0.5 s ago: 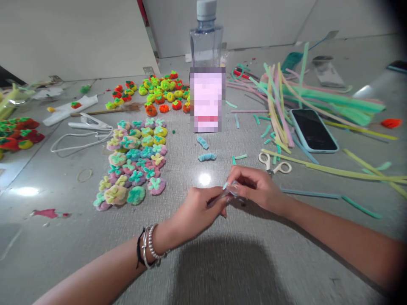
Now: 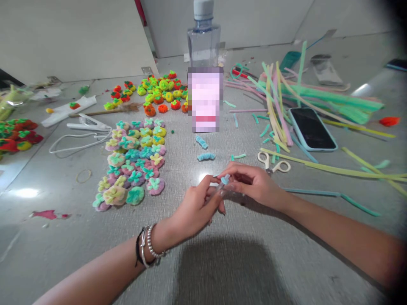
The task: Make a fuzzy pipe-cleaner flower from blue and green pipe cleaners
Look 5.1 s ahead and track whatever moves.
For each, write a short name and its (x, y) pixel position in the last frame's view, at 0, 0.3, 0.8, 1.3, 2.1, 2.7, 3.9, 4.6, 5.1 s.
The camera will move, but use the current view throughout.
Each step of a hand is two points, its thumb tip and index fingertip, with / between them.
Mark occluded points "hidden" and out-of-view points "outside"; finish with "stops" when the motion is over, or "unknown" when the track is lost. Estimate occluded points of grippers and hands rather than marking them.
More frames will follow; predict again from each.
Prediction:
translucent white rod: (216, 191) (218, 191) (215, 187) (202, 208) (218, 191) (217, 191) (212, 194) (197, 205) (214, 195)
left hand: (224, 191)/(222, 188) (225, 192)/(219, 175) (218, 188)/(223, 174) (222, 183)/(231, 185) (228, 193)/(224, 176) (225, 194)/(230, 176) (219, 185)/(229, 173) (219, 182)/(224, 189) (221, 184)/(227, 176)
right hand: (225, 185)/(218, 180) (226, 183)/(224, 184) (224, 182)/(223, 184) (225, 183)/(213, 173) (226, 185)/(222, 188) (225, 180)/(238, 188) (224, 190)/(230, 194) (226, 185)/(222, 170) (227, 185)/(227, 185)

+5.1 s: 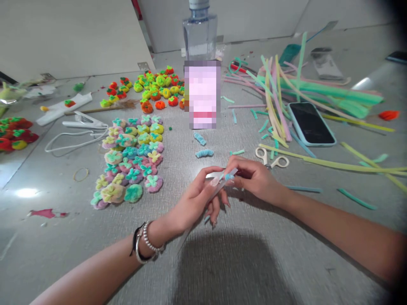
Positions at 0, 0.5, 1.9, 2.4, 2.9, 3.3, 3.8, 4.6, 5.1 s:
light blue pipe cleaner: (228, 177) (228, 176) (224, 174) (231, 182) (230, 174) (225, 174) (229, 183) (233, 173) (216, 165)
translucent white rod: (212, 191) (212, 189) (198, 202) (208, 202) (212, 195) (209, 188) (206, 205) (215, 194) (203, 181)
left hand: (219, 180)/(225, 172) (220, 187)/(226, 175) (215, 177)/(221, 193) (222, 184)/(233, 190) (227, 195)/(230, 173) (219, 184)/(225, 166) (221, 187)/(234, 187) (223, 190)/(233, 172) (210, 176)/(213, 158)
right hand: (225, 181)/(225, 181) (224, 181)/(236, 186) (223, 179)/(224, 184) (228, 187)/(220, 184) (225, 183)/(229, 185) (223, 182)/(226, 181) (224, 191)/(218, 183) (224, 181)/(230, 184) (225, 178)/(221, 181)

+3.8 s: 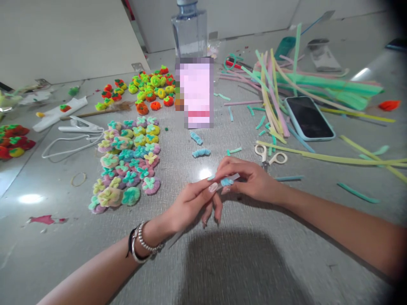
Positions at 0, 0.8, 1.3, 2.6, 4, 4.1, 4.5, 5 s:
light blue pipe cleaner: (226, 182) (230, 172) (212, 165) (223, 175) (224, 166) (224, 165) (225, 164) (225, 168)
translucent white rod: (203, 206) (212, 194) (199, 182) (196, 207) (211, 188) (211, 185) (203, 192) (201, 192)
left hand: (217, 187)/(231, 187) (220, 190)/(229, 171) (206, 176)/(209, 158) (215, 182)/(226, 178) (218, 184)/(222, 162) (217, 183)/(223, 162) (212, 179)/(224, 161) (211, 177)/(225, 168)
right hand: (221, 191)/(214, 183) (220, 181)/(227, 184) (221, 178)/(218, 181) (220, 187)/(214, 175) (222, 173)/(224, 175) (222, 173)/(222, 175) (222, 173)/(225, 172) (222, 175)/(218, 166)

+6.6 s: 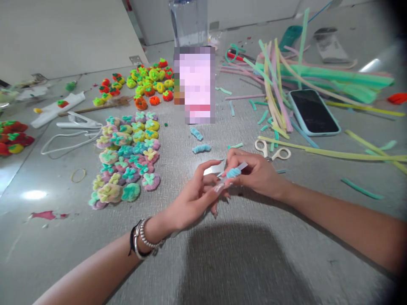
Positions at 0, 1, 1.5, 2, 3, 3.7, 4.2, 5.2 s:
light blue pipe cleaner: (233, 173) (227, 171) (227, 172) (230, 172) (223, 169) (227, 161) (233, 173) (231, 167)
translucent white rod: (214, 186) (203, 194) (208, 200) (210, 189) (201, 189) (209, 185) stops
left hand: (224, 186)/(222, 163) (214, 177)/(230, 170) (218, 181)/(229, 179) (223, 189)/(230, 166) (210, 175)/(226, 172) (221, 185)/(223, 161) (214, 180)/(231, 171) (218, 182)/(226, 167)
right hand: (223, 183)/(227, 181) (219, 181)/(218, 179) (222, 176)/(218, 175) (222, 181)/(235, 178) (219, 175)/(217, 168) (221, 169)/(228, 172) (221, 180)/(229, 186) (221, 174)/(232, 180)

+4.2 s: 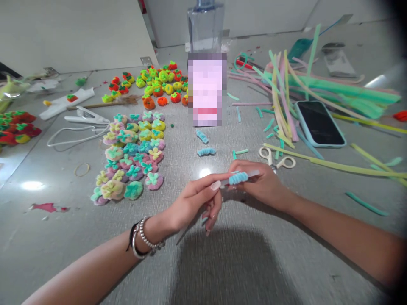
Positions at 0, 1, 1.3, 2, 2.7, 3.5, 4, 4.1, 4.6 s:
light blue pipe cleaner: (238, 178) (237, 172) (231, 169) (232, 168) (220, 159) (225, 165) (226, 168) (228, 170) (231, 172)
translucent white rod: (215, 191) (215, 188) (210, 185) (218, 190) (209, 178) (213, 184) (211, 189) (210, 193) (210, 193)
left hand: (220, 184)/(237, 176) (224, 187)/(231, 172) (217, 178)/(229, 169) (231, 194)/(225, 171) (214, 174)/(220, 170) (222, 183)/(220, 170) (220, 180)/(223, 175) (220, 179)/(227, 175) (220, 178)/(229, 188)
right hand: (226, 184)/(233, 191) (226, 178)/(237, 185) (224, 179)/(224, 181) (227, 177)/(231, 182) (230, 172)/(222, 182) (227, 173)/(236, 187) (222, 184)/(234, 195) (221, 184)/(231, 196) (224, 183)/(214, 173)

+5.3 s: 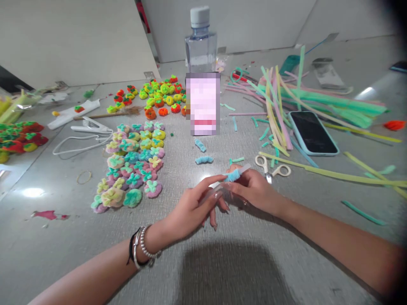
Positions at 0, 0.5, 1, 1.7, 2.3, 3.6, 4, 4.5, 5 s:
light blue pipe cleaner: (233, 176) (230, 177) (233, 180) (233, 184) (221, 170) (227, 176) (227, 175) (234, 180) (232, 171)
left hand: (220, 194)/(225, 178) (214, 190)/(225, 179) (221, 193)/(229, 189) (228, 202)/(226, 186) (214, 182)/(220, 174) (220, 192)/(218, 177) (218, 191)/(218, 168) (226, 200)/(225, 178) (217, 187)/(223, 179)
right hand: (222, 184)/(229, 189) (221, 186)/(222, 176) (221, 190)/(221, 189) (221, 195)/(228, 194) (221, 185)/(218, 188) (223, 183)/(224, 184) (222, 187)/(223, 189) (222, 190)/(227, 191) (224, 183)/(226, 182)

